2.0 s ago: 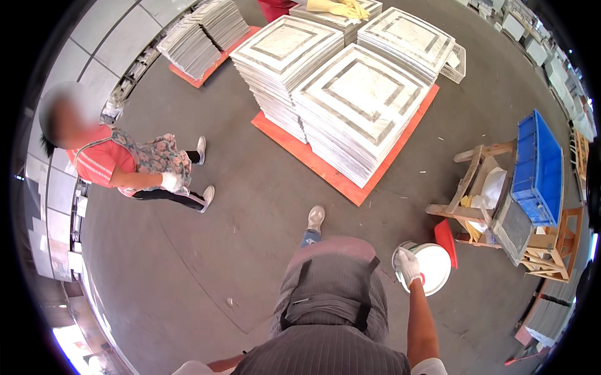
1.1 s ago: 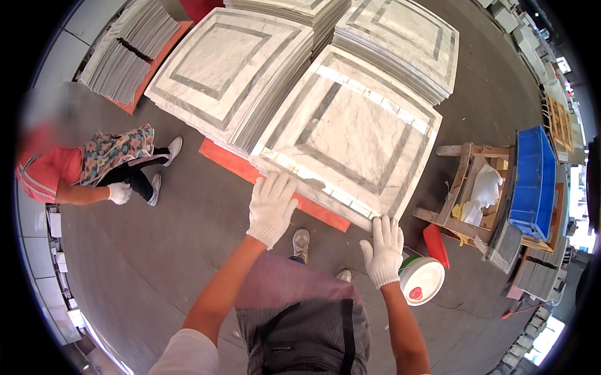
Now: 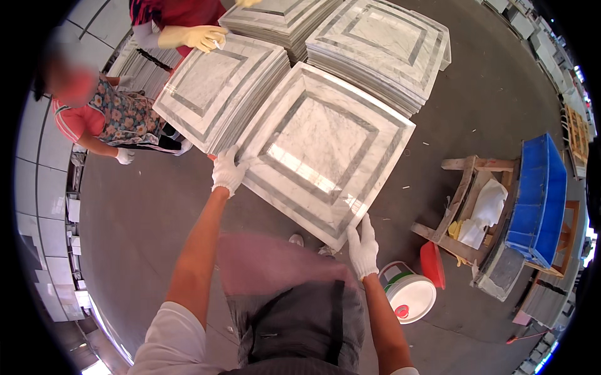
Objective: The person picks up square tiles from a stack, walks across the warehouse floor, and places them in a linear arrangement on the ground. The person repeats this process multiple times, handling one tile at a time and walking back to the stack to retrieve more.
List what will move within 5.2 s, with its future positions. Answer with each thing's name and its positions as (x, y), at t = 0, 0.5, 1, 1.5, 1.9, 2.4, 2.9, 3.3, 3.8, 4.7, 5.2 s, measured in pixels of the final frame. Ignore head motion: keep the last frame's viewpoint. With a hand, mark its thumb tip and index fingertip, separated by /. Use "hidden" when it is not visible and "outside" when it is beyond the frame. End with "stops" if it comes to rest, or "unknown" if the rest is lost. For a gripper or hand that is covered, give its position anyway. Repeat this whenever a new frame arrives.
left hand: (248, 163)/(234, 147) (251, 182)/(235, 165) (245, 183)/(239, 185) (237, 184)/(247, 186) (231, 183)/(247, 179) (232, 185)/(247, 183) (231, 187)/(250, 181) (271, 212)/(289, 217) (284, 214)/(293, 220) (338, 248)/(343, 252) (326, 253)/(333, 253)
right hand: (351, 228)/(368, 214) (366, 224)/(383, 212) (377, 230)/(374, 225) (381, 229)/(374, 231) (378, 232)/(371, 234) (379, 234)/(369, 232) (384, 237)/(369, 234) (379, 241)/(366, 238) (371, 240)/(364, 237) (355, 240)/(350, 240) (341, 250)/(337, 251)

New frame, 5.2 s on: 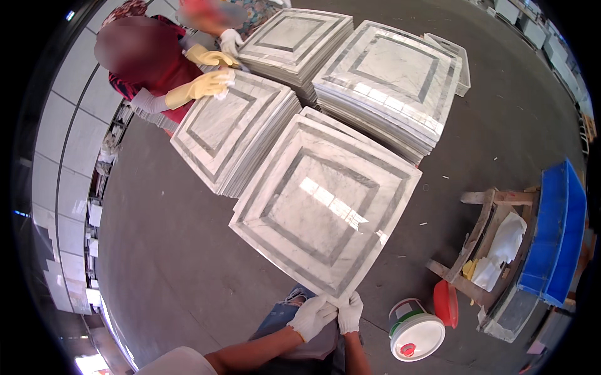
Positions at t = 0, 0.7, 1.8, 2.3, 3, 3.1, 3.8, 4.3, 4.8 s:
marble tile with grey square borders: (325, 203) (321, 203) (301, 208) (299, 208) (295, 223) (292, 223) (280, 228) stops
plain white square tile: hidden hidden (344, 210) (366, 202) (365, 216) (363, 216) (358, 201) stops
left hand: (325, 297)/(333, 297) (330, 292)/(338, 294) (287, 290)/(289, 291) (279, 277)/(287, 275) (265, 281)/(276, 276) (259, 281)/(271, 276) (255, 280)/(265, 278) (255, 275)/(265, 272) (256, 273)/(267, 271)
right hand: (342, 293)/(339, 294) (344, 293)/(344, 293) (365, 292)/(362, 304) (402, 275)/(397, 286) (386, 292)/(383, 301) (391, 291)/(387, 299) (366, 234)/(383, 216) (338, 213)/(353, 191) (340, 211)/(356, 191)

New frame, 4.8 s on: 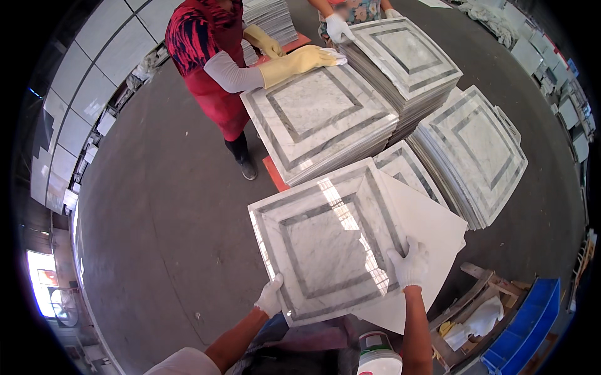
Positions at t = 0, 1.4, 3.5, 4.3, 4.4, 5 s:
marble tile with grey square borders: (325, 246) (336, 242) (350, 272) (426, 364) outside outside
left hand: (280, 276)/(290, 275) (275, 271)/(289, 275) (278, 265)/(285, 257) (410, 361)/(433, 320) (412, 373)/(442, 334) outside
right hand: (392, 252)/(411, 239) (399, 223)/(395, 218) (419, 290)/(416, 287) outside outside outside

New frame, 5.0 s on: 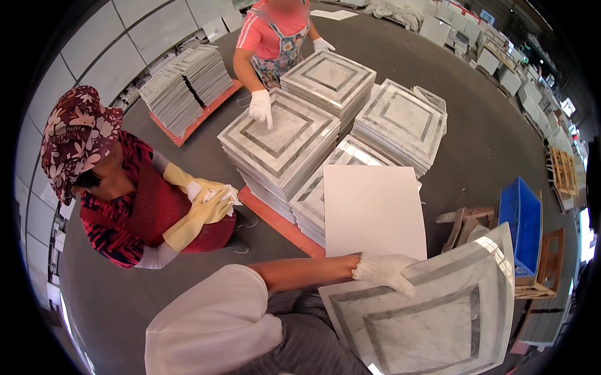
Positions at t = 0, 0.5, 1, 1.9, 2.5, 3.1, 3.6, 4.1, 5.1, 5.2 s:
marble tile with grey square borders: (427, 328) (400, 373) outside outside outside hidden hidden hidden hidden hidden
left hand: (411, 296)/(427, 277) (394, 340)/(417, 325) outside/(403, 372) outside unknown
right hand: (439, 374)/(439, 363) outside outside outside outside unknown

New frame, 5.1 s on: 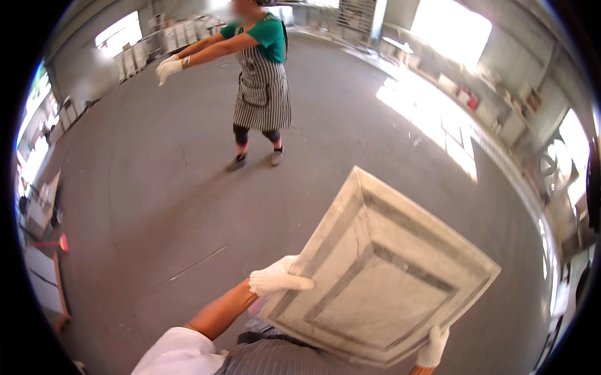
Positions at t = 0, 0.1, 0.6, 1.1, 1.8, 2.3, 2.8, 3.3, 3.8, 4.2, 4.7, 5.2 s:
marble tile with grey square borders: (380, 289) (376, 259) (378, 137) (336, 77) (310, 43) (300, 31) (300, 27) (299, 24) (305, 20) (306, 18) (312, 16) (319, 15)
left hand: (313, 286)/(323, 267) (322, 248)/(330, 232) (340, 119)/(347, 118) (321, 74)/(323, 73) (300, 39)/(302, 40) (288, 30)/(289, 32) (289, 25)/(290, 27) (288, 23)/(289, 24) (295, 19)/(296, 20) (297, 17)/(298, 19) (304, 15)/(305, 16) (311, 14)/(312, 15)
right hand: (435, 322)/(439, 309) (434, 291)/(438, 281) (415, 162)/(419, 165) (378, 89)/(382, 92) (335, 49)/(338, 50) (317, 31)/(320, 33) (312, 28)/(315, 30) (311, 24)/(313, 26) (313, 21)/(315, 22) (315, 19)/(316, 20) (318, 17)/(320, 18) (324, 16)/(325, 17)

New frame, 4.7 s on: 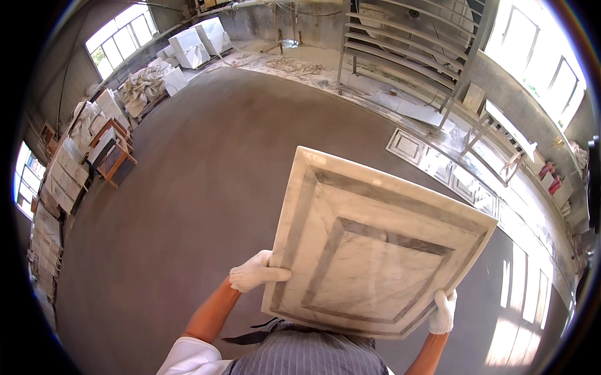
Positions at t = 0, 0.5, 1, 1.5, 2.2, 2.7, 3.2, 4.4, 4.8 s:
marble tile with grey square borders: (373, 262) (358, 109) (366, 68) (377, 55) (378, 80) (377, 110) (372, 122) (375, 132) (376, 132)
left hand: (289, 277)/(298, 266) (303, 110)/(308, 112) (333, 56)/(336, 60) (356, 43)/(357, 47) (373, 65)/(374, 69) (375, 95)/(375, 98) (375, 109)/(374, 113) (380, 121)/(380, 124) (382, 123)/(380, 122)
right hand: (439, 292)/(440, 277) (409, 130)/(409, 128) (395, 85)/(398, 90) (394, 66)/(396, 71) (378, 92)/(378, 97) (375, 120)/(374, 125) (366, 132)/(365, 136) (370, 142)/(368, 145) (371, 141)/(366, 146)

